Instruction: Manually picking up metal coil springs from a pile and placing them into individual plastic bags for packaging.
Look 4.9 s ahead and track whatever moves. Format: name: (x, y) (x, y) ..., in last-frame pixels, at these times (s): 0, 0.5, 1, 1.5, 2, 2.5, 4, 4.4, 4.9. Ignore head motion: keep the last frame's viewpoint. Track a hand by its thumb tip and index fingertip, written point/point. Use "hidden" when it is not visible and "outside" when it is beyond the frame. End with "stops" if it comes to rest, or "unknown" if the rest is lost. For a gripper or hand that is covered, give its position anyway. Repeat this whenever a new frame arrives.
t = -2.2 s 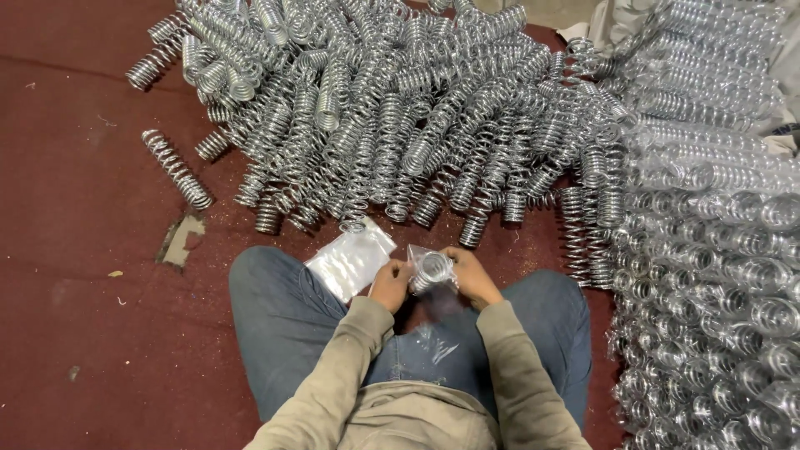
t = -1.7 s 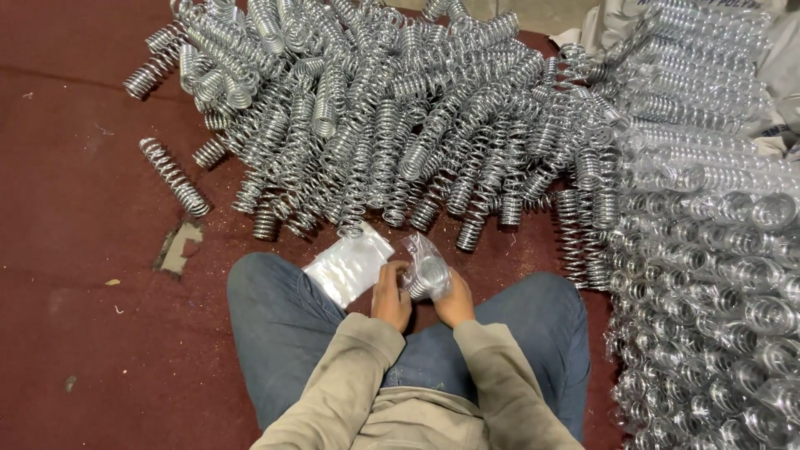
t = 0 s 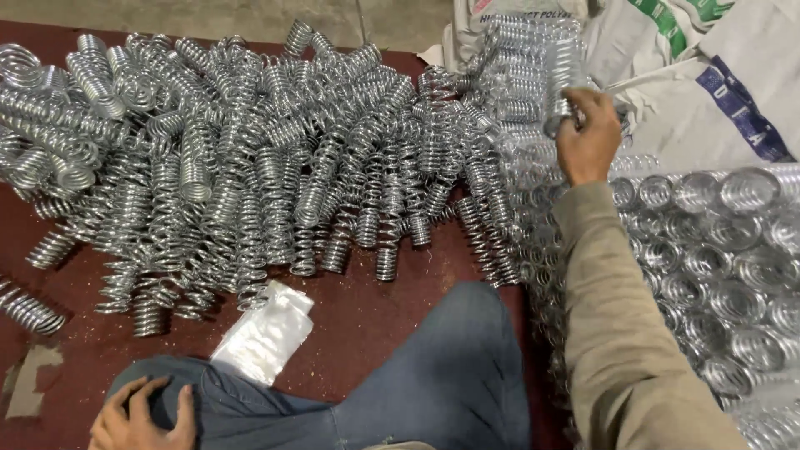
metal coil spring: (564, 85) (551, 119) (554, 116) (551, 122) stops
clear plastic bag: (564, 82) (551, 119) (554, 116) (551, 122) stops
metal coil spring: (415, 207) (415, 207) (415, 207) (415, 207) (415, 207) (417, 208) (351, 343) stops
clear plastic bag: hidden hidden hidden hidden (278, 329) (272, 334) (366, 442) outside (375, 400)
right hand: (561, 123)/(559, 93) (519, 121)/(531, 115) (506, 126)/(530, 137) (454, 187)/(473, 161) (420, 262)/(430, 246) (409, 228)/(431, 223) (369, 373)/(357, 382) (391, 361)/(393, 371) (371, 321)/(367, 320)

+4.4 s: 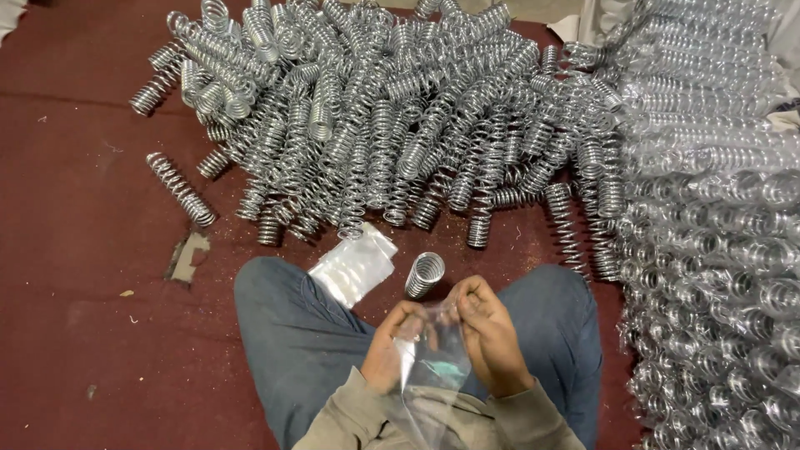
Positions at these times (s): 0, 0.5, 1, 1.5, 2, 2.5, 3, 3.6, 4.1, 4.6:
metal coil spring: (425, 274) (425, 274) (425, 268) (425, 273) (430, 254) (407, 315) (422, 322) outside (725, 105) (695, 100)
clear plastic bag: (431, 369) (437, 333) (424, 283) (415, 266) (434, 243) (406, 315) (422, 322) outside (726, 106) (696, 100)
left hand: (419, 319)/(430, 326) (412, 260)/(409, 270) (411, 265)/(412, 270) (408, 271)/(404, 266) (434, 295)/(413, 267) (431, 313)/(435, 287) (453, 353)/(425, 307) unknown
right hand: (459, 293)/(459, 302) (446, 262)/(443, 261) (431, 257)/(432, 268) (439, 283)/(435, 271) (408, 315)/(436, 275) (412, 307)/(409, 304) (428, 326)/(417, 315) (715, 56)/(739, 40) (674, 114)/(689, 114) (654, 108)/(669, 102)

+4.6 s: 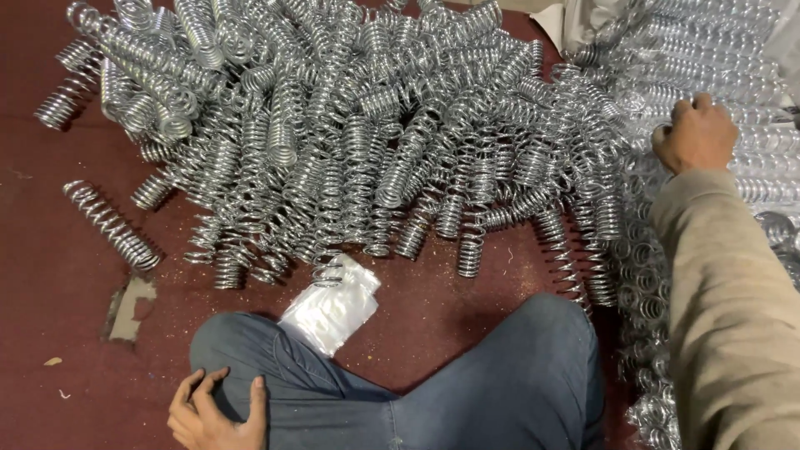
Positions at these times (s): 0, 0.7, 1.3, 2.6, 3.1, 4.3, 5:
metal coil spring: (712, 127) (738, 155) stops
clear plastic bag: (712, 127) (738, 155) stops
metal coil spring: hidden (458, 317) (421, 385) (420, 344) (411, 320) (416, 405) (429, 362)
clear plastic bag: (330, 306) (344, 308) (353, 400) (416, 409) (403, 332) (415, 405) (417, 373)
left hand: (257, 374)/(223, 373) (304, 301)/(306, 308) (343, 381)/(314, 382) (395, 320)/(399, 329) (381, 318)/(380, 319) (423, 395)/(425, 353) (407, 416)/(369, 371)
right hand: (661, 129)/(676, 122) (457, 320)/(489, 316) (388, 415)/(414, 340) (439, 324)/(436, 324) (414, 326)/(416, 314) (420, 405)/(401, 396) (471, 359)/(430, 351)

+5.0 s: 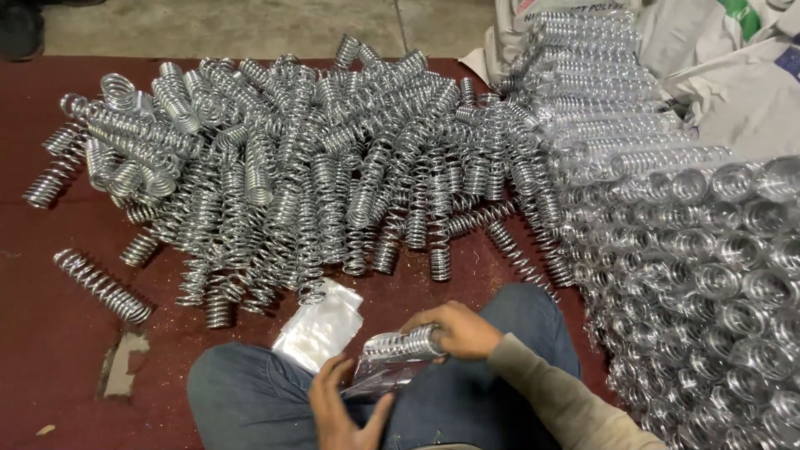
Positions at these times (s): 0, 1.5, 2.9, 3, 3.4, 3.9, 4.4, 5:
metal coil spring: (402, 345) (647, 161) stops
clear plastic bag: (394, 357) (647, 161) stops
metal coil spring: (439, 231) (427, 276) (413, 277) (413, 277) (413, 277) (403, 278) (407, 284) (416, 286)
clear plastic bag: (320, 325) (373, 355) (411, 364) (429, 352) (388, 312) (397, 281) (401, 289) (398, 293)
left hand: (389, 394)/(349, 360) (357, 343)/(349, 349) (384, 300)/(390, 315) (393, 288)/(395, 299) (392, 267)/(396, 267) (384, 299)/(387, 307) stops
right hand: (438, 333)/(402, 334) (410, 289)/(430, 280) (427, 304)/(423, 302) (425, 284)/(426, 280) (421, 258)/(416, 263) (414, 279)/(408, 274) (420, 290)/(411, 280) (406, 275)/(408, 268)

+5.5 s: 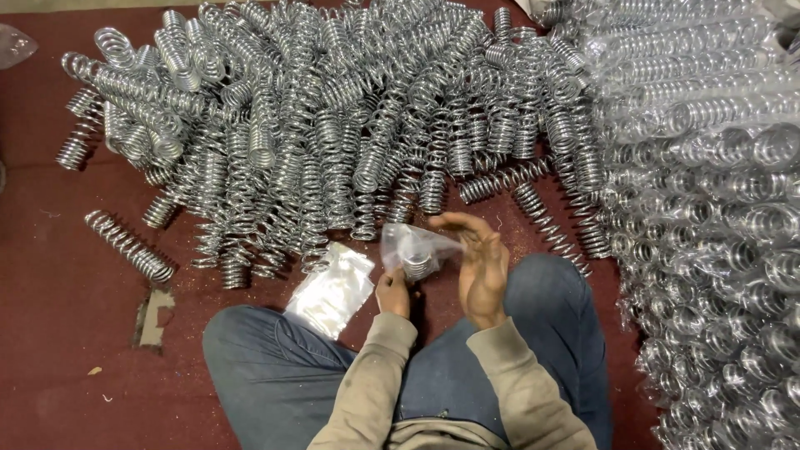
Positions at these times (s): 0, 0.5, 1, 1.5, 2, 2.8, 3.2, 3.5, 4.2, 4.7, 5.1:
metal coil spring: (416, 259) (415, 262) (416, 254) (419, 257) (422, 256) (411, 287) (401, 335) (421, 313) outside (672, 24) (679, 49)
clear plastic bag: (415, 250) (408, 247) (428, 246) (426, 248) (422, 248) (414, 273) (403, 327) (423, 311) outside (672, 25) (679, 49)
left hand: (402, 268)/(406, 276) (404, 267)/(402, 267) (404, 270)/(405, 270) (407, 269)/(407, 273) (404, 270)/(405, 275) (420, 308)/(410, 286) (428, 345)/(402, 299) (456, 300)/(446, 294) (255, 333)/(239, 333) (261, 323)/(249, 320) (278, 305)/(265, 303)
right hand: (501, 229)/(441, 213) (433, 260)/(426, 256) (434, 260)/(437, 247) (437, 276)/(440, 256) (439, 276)/(440, 261) (407, 349)/(429, 287) (409, 317)/(403, 306) (428, 313)/(435, 294) outside (599, 47)/(645, 25) (491, 131)/(537, 112)

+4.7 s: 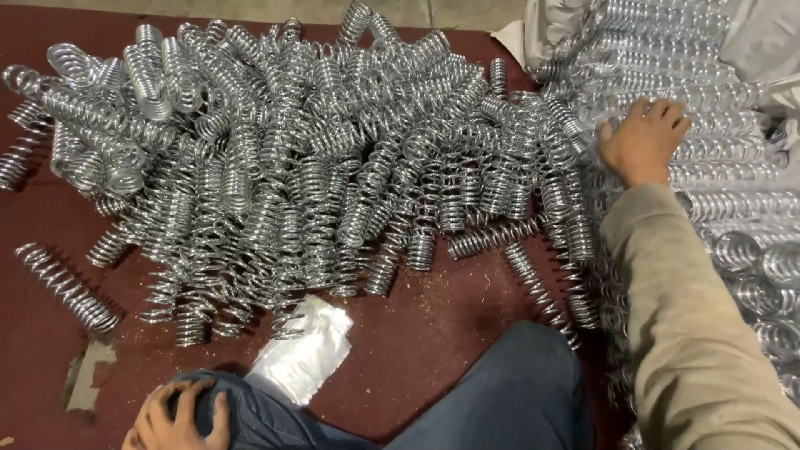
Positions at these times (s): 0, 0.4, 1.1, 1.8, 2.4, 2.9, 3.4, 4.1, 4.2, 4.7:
metal coil spring: (675, 106) (682, 130) stops
clear plastic bag: (675, 106) (682, 130) stops
metal coil spring: (499, 183) (501, 182) (481, 210) (392, 348) (390, 377) (390, 377) (390, 377) (390, 377) (390, 377) (389, 351)
clear plastic bag: (302, 352) (302, 352) (309, 347) (289, 365) outside outside outside (393, 373) (391, 359) (380, 336)
left hand: (220, 392)/(206, 388) (243, 370)/(227, 364) (272, 363)/(264, 345) (245, 344)/(236, 345) outside outside/(398, 418) (358, 382)/(368, 396) (373, 327)/(376, 336) stops
right hand: (602, 118)/(647, 101) (489, 190)/(536, 174) (442, 266)/(452, 219) (358, 382)/(386, 326) (401, 441)/(395, 433) (396, 424)/(407, 437) (407, 406)/(401, 405) (408, 330)/(402, 333) stops

